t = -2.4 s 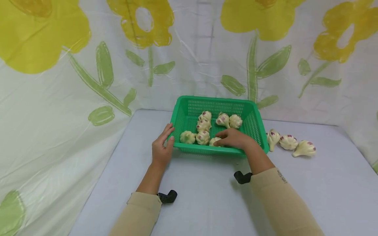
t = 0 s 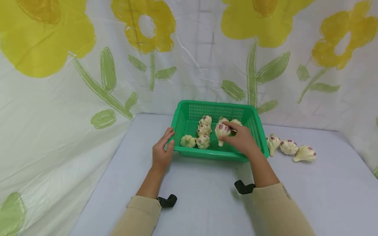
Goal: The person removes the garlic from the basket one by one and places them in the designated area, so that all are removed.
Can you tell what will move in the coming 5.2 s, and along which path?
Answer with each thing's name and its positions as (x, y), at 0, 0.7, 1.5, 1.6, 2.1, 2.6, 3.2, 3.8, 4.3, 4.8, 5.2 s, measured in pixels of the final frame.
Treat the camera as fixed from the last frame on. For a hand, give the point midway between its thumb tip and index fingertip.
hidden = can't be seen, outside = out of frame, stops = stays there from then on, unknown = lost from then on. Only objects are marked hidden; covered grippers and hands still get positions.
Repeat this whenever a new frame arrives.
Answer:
purple-streaked garlic bulb: (222, 132) (276, 131) (287, 153) (286, 154) (284, 156) stops
right hand: (217, 130) (273, 129) (282, 149) (280, 151) (278, 154) stops

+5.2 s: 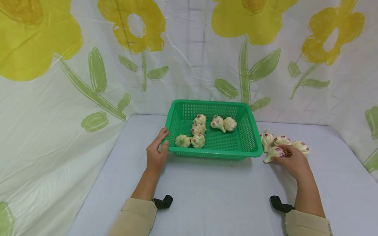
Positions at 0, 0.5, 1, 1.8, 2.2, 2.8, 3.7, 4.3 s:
right hand: (272, 152) (271, 151) (271, 150) (262, 128) (222, 121) (194, 127) (194, 139) (194, 142)

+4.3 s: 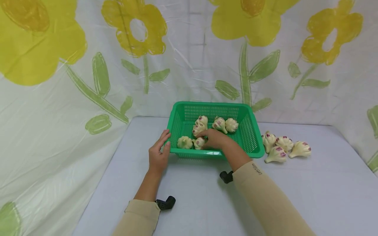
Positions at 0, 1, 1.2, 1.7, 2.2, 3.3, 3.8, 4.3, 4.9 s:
purple-streaked garlic bulb: (200, 143) (198, 142) (198, 141) (198, 140) (198, 139) (197, 135) (197, 128) (199, 120) (206, 114)
right hand: (195, 143) (194, 143) (193, 141) (192, 139) (192, 139) (192, 135) (192, 129) (195, 121) (205, 115)

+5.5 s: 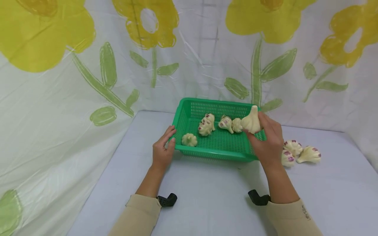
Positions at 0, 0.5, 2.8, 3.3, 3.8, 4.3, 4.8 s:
purple-streaked garlic bulb: (251, 122) (283, 125) hidden (333, 160) stops
right hand: (248, 122) (278, 124) unknown

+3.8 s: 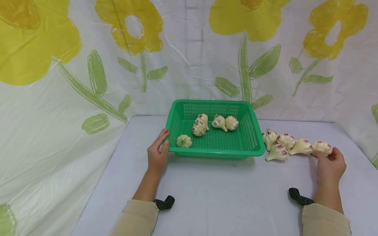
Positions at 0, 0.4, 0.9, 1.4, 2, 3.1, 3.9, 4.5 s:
right hand: (322, 149) (322, 150) (324, 146) (322, 134) (291, 123) (230, 132) (192, 131) (177, 136)

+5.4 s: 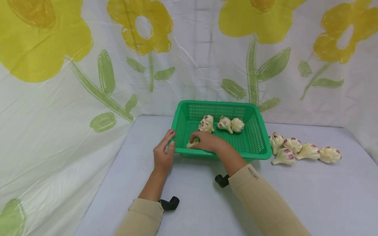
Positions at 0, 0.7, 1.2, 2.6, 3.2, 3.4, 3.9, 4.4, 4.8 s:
purple-streaked garlic bulb: (193, 144) (194, 145) (194, 145) (192, 135) (196, 127) (202, 127) (226, 130) (245, 136) (251, 137)
right hand: (186, 146) (188, 145) (190, 145) (186, 134) (191, 126) (197, 126) (221, 129) (240, 134) (247, 136)

